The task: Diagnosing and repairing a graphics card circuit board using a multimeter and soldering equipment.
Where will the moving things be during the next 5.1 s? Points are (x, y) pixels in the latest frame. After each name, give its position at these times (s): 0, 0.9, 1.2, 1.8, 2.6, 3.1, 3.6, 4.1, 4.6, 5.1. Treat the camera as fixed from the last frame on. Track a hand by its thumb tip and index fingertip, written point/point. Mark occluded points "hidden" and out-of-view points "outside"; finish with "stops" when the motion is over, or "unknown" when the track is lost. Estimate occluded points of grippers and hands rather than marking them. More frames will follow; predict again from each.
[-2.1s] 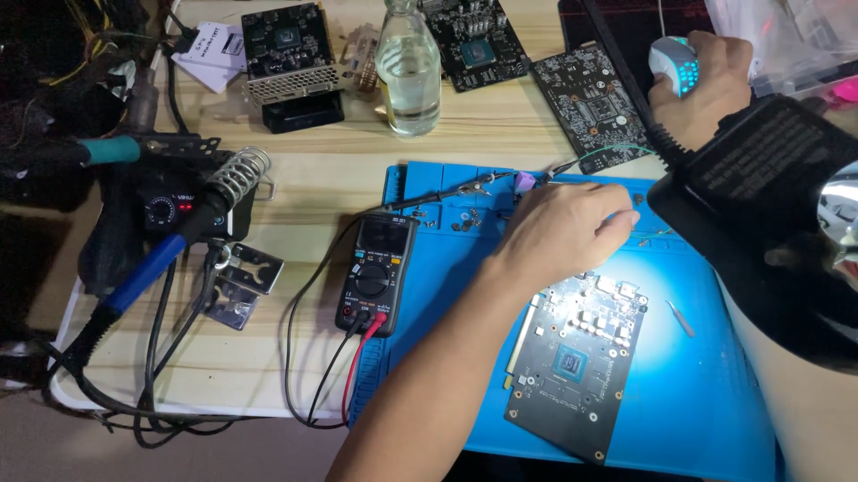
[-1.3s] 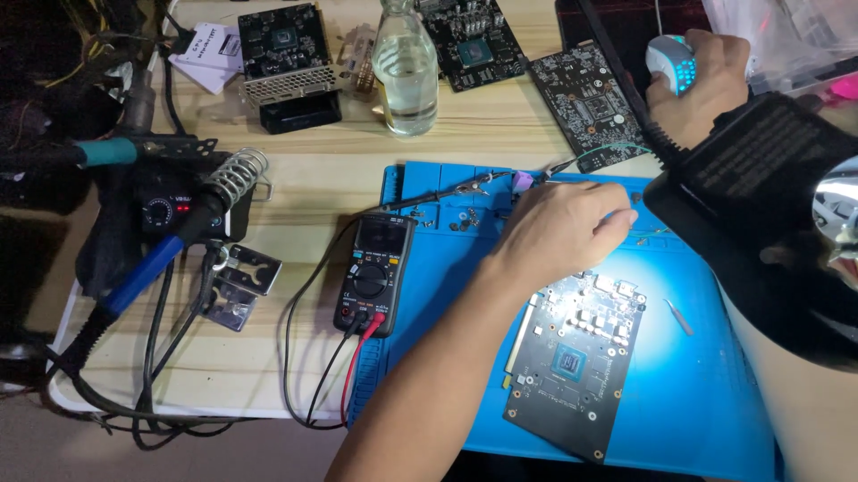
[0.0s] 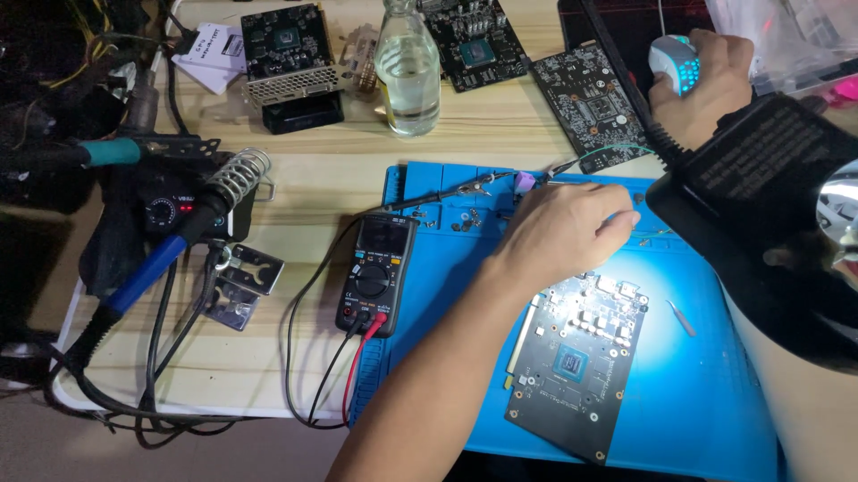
right hand: (663, 78)/(691, 35) (661, 76)/(679, 36) (662, 77)/(676, 39) (664, 77)/(674, 40) (663, 76)/(680, 36) (664, 77)/(681, 34) (663, 78)/(677, 39) stops

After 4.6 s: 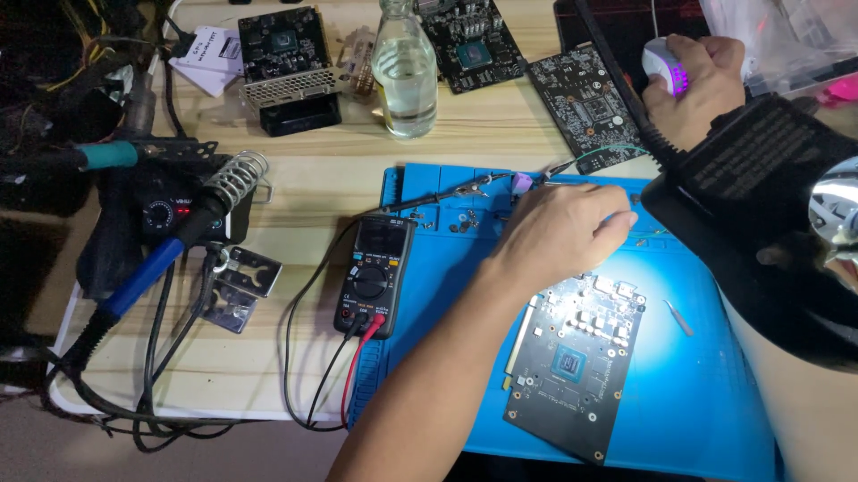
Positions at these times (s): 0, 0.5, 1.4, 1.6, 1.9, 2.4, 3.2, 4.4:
right hand: (659, 78)/(674, 38) (658, 77)/(671, 41) (658, 76)/(683, 31) (659, 78)/(680, 35) (661, 78)/(685, 32) (660, 80)/(692, 40) stops

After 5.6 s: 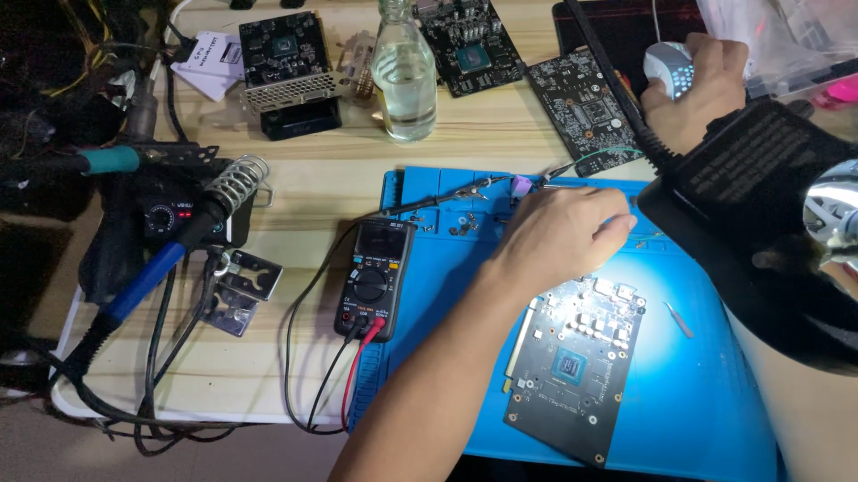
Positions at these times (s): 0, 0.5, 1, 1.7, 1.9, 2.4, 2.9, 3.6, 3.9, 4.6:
right hand: (657, 82)/(688, 40) (656, 81)/(669, 44) (653, 80)/(669, 41) (655, 82)/(667, 43) (654, 81)/(666, 44) (655, 81)/(672, 41) stops

